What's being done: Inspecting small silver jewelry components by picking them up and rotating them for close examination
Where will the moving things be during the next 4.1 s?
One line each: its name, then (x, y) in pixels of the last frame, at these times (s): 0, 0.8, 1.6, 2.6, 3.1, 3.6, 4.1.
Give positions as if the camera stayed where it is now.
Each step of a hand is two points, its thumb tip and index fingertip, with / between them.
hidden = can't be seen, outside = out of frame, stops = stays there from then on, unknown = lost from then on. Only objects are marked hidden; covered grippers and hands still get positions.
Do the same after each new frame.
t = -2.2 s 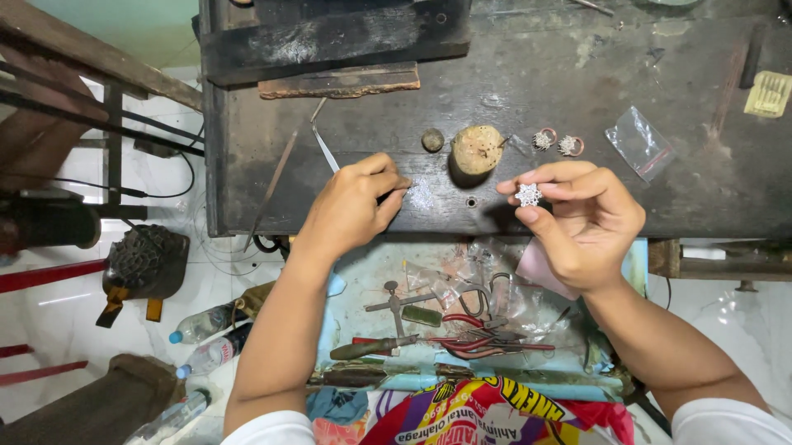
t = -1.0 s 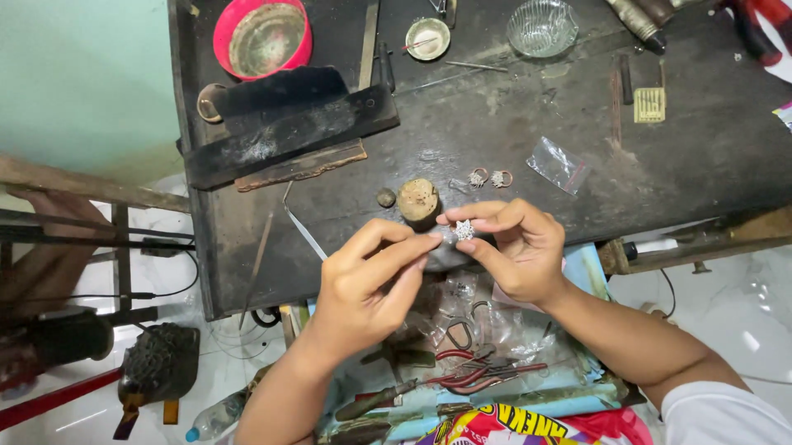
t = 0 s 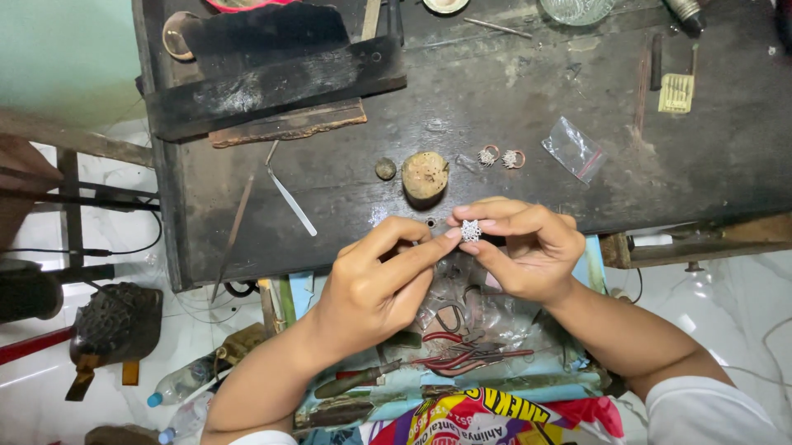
silver flower-cluster ring: (470, 230) (468, 224) (497, 193) (469, 230) stops
left hand: (429, 248)/(458, 241) (429, 240)/(451, 233) (413, 226)/(433, 219) (425, 248)/(453, 241) (426, 250)/(451, 239) stops
right hand: (463, 245)/(485, 233) (459, 239)/(480, 225) (490, 208)/(515, 196) (463, 243)/(483, 232) (461, 241)/(480, 229) stops

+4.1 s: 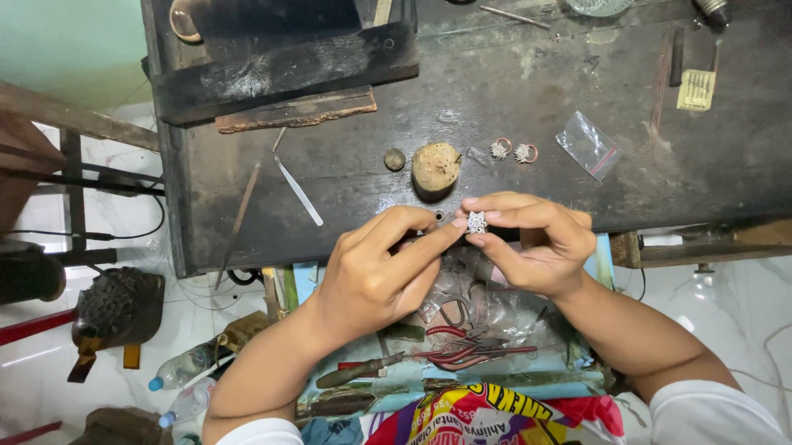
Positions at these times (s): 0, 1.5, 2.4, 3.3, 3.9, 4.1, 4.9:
silver flower-cluster ring: (476, 222) (472, 229) (481, 228) (490, 220) (492, 221) (491, 219) (492, 229)
left hand: (436, 241)/(459, 231) (435, 242)/(459, 243) (449, 240)/(466, 235) (460, 241)/(473, 217) (463, 247)/(475, 226) (463, 245)/(476, 221) (468, 243)/(481, 229)
right hand: (470, 233)/(490, 221) (463, 234)/(480, 230) (473, 239)/(488, 218) (478, 240)/(501, 219) (488, 238)/(501, 212) (492, 234)/(502, 213) (483, 236)/(502, 239)

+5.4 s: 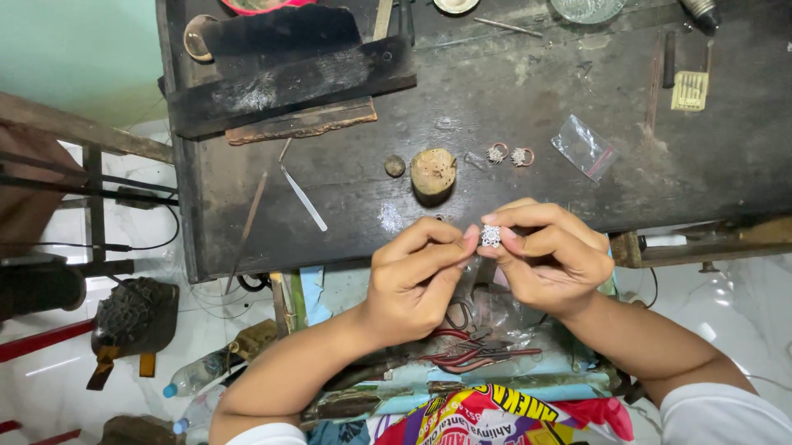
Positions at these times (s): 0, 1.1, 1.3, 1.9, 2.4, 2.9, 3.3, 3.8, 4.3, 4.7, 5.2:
silver flower-cluster ring: (490, 236) (580, 122) (575, 122) (569, 129) (559, 132) (555, 132) (550, 137) (538, 144) (530, 154) (529, 164) (516, 175)
left hand: (467, 247)/(483, 247) (472, 228)/(490, 209) (464, 225)/(475, 201) (449, 224)/(453, 204) (450, 223)/(454, 202) (444, 239)/(453, 223) (370, 227)/(381, 212) (353, 235)/(363, 213) (358, 227)/(362, 213) stops
right hand: (484, 237)/(504, 248) (575, 125)/(596, 135) (572, 127)/(593, 132) (563, 135)/(587, 137) (554, 138)/(578, 139) (552, 138)/(573, 140) (544, 143)/(571, 149) (534, 150)/(557, 152) (526, 163)/(551, 161) (525, 170)/(559, 158) (509, 188)/(533, 172)

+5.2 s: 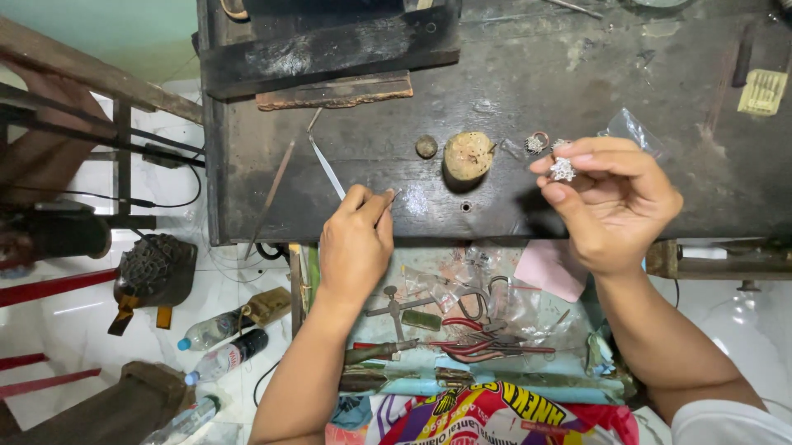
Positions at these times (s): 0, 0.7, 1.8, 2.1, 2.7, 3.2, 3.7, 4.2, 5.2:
silver flower-cluster ring: (562, 169) (535, 185) (504, 212) (502, 212) (502, 211) (501, 209) (500, 211) (498, 213) (498, 218)
left hand: (388, 207)/(392, 193) (426, 204)/(444, 190) (460, 230)/(490, 220) (461, 229)/(493, 220) (460, 230)/(489, 221) (460, 229)/(489, 219) (458, 227)/(487, 217) (464, 235)/(489, 221) (465, 227)/(486, 205)
right hand: (552, 183)/(581, 169) (529, 200)/(544, 178) (492, 223)/(506, 206) (494, 222)/(504, 207) (491, 221)/(502, 203) (489, 220)/(502, 203) (487, 220)/(500, 204) (486, 223)/(499, 207) (493, 232)/(507, 210)

